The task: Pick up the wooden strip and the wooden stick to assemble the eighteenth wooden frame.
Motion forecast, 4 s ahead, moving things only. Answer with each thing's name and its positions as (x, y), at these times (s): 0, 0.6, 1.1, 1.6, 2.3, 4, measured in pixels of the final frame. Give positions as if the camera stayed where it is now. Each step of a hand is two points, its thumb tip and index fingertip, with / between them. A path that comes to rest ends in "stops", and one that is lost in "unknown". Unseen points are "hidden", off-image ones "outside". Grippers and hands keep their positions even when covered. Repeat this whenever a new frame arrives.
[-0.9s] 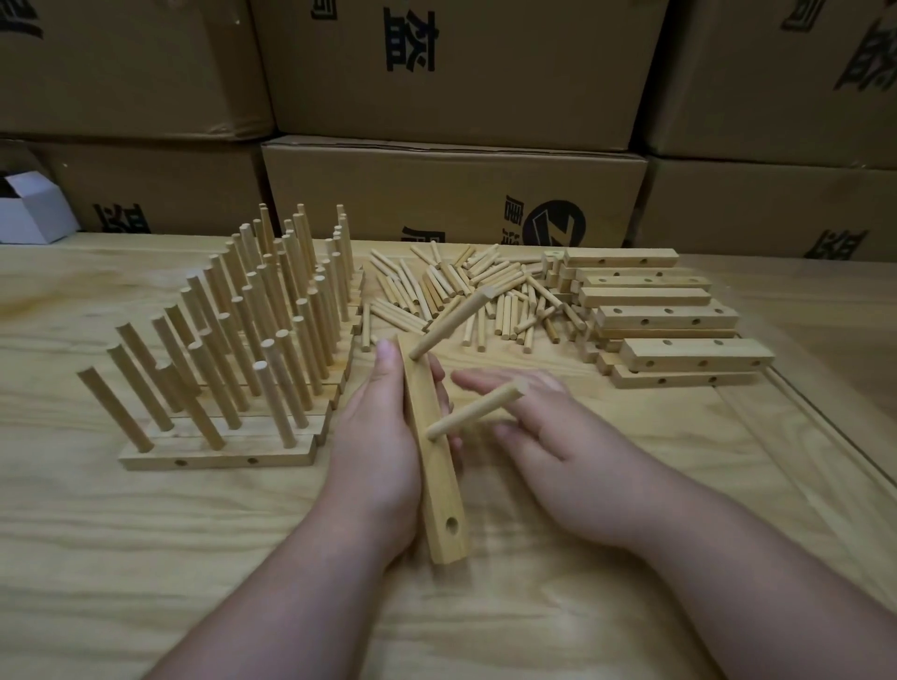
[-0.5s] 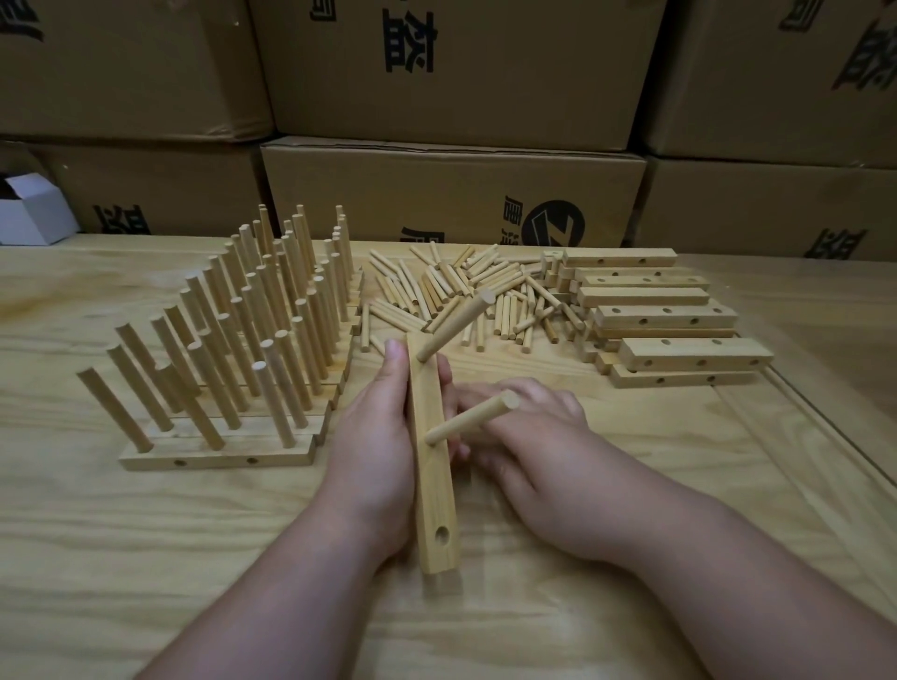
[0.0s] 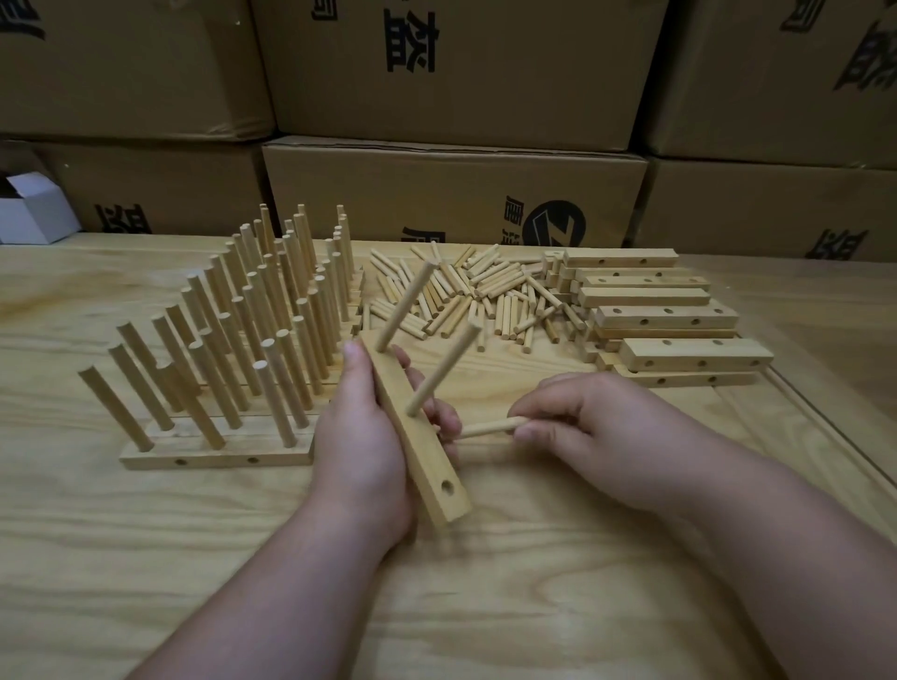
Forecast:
wooden strip with pegs: (412, 428) (405, 403) (393, 393) (398, 395) (394, 397) (468, 449)
wooden stick: (493, 426) (463, 494) (509, 450) (496, 431) (481, 442) (411, 394)
left hand: (355, 331)/(417, 357) (344, 334)/(416, 346) (349, 335)/(407, 348) (359, 333)/(416, 352) (353, 336)/(409, 358) (509, 417)/(550, 404)
right hand: (509, 428)/(500, 427) (487, 497)/(470, 489) (527, 427)/(506, 422) (509, 412)/(494, 416) (481, 425)/(485, 446) (541, 412)/(515, 380)

